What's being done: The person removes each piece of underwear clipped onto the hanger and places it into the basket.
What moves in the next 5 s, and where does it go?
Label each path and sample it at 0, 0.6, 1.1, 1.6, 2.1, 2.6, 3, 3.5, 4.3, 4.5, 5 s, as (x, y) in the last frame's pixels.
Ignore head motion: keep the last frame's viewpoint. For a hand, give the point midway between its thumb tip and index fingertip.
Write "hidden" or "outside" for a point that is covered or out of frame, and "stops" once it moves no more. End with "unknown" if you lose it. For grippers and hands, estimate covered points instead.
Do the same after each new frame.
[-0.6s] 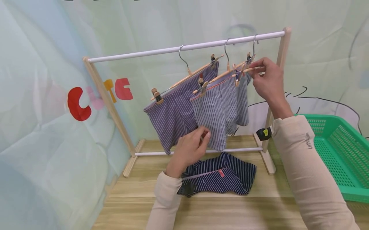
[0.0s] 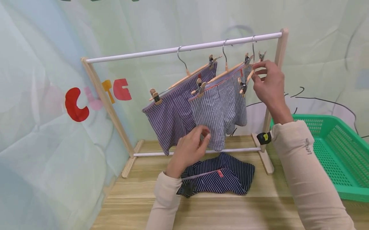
right hand: (245, 71) (250, 73) (249, 88) (241, 105) (234, 116) (232, 121) (226, 130) (218, 140) (210, 155) (210, 158) (209, 161)

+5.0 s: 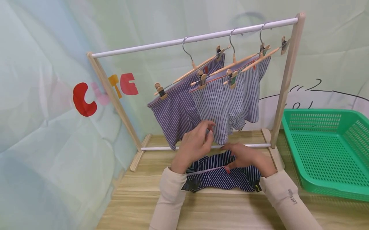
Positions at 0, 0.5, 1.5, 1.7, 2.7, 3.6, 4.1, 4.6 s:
navy striped underwear: (224, 174) (222, 174) (220, 174) (220, 174) (222, 172) (239, 162) (244, 160) (246, 158)
right hand: (216, 158) (216, 163) (214, 167) (215, 168) (225, 164) (237, 152) (241, 147) (243, 143)

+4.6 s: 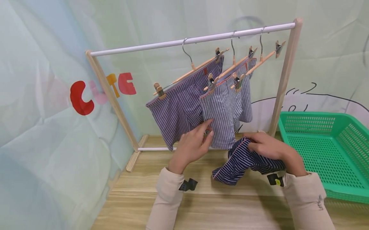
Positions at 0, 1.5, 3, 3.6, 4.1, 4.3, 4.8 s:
navy striped underwear: (245, 159) (259, 141) (294, 129) (301, 129) (309, 128) (312, 127) (312, 130)
right hand: (241, 145) (254, 126) (305, 111) (318, 112) (328, 111) (332, 112) (332, 114)

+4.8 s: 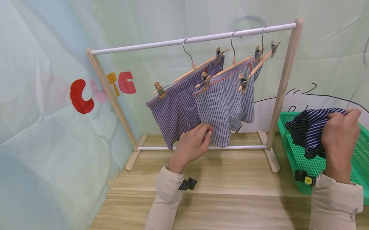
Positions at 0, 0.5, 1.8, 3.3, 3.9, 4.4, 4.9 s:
navy striped underwear: (312, 130) (311, 134) (312, 142) (313, 158) (312, 162) (312, 164) (312, 167)
right hand: (333, 114) (328, 117) (315, 129) (306, 143) (306, 150) unknown

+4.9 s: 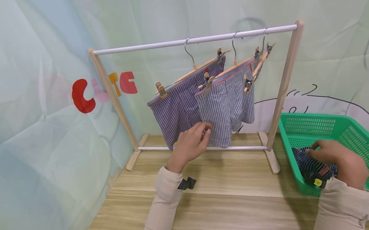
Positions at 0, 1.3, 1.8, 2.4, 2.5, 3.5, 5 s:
left hand: (204, 130) (194, 119) (190, 104) (194, 93) (195, 90) (203, 78) (208, 76)

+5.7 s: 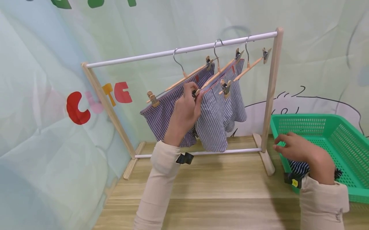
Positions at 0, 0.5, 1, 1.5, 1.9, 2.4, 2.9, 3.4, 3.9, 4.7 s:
light gray striped underwear: (221, 107) (220, 112) (218, 118) (220, 123) (219, 126) (219, 130) (221, 134) (222, 136) (223, 137) (225, 140)
wooden clip hanger: (219, 73) (217, 79) (215, 87) (216, 94) (216, 98) (219, 104) (221, 108) (222, 110) (225, 114) (228, 120)
left hand: (193, 91) (191, 96) (190, 102) (190, 109) (190, 113) (192, 118) (192, 121) (191, 121) (191, 123) (192, 126)
right hand: (264, 147) (264, 146) (264, 146) (264, 146) (264, 146) (263, 145) (263, 143) (260, 130) (261, 118) (260, 112)

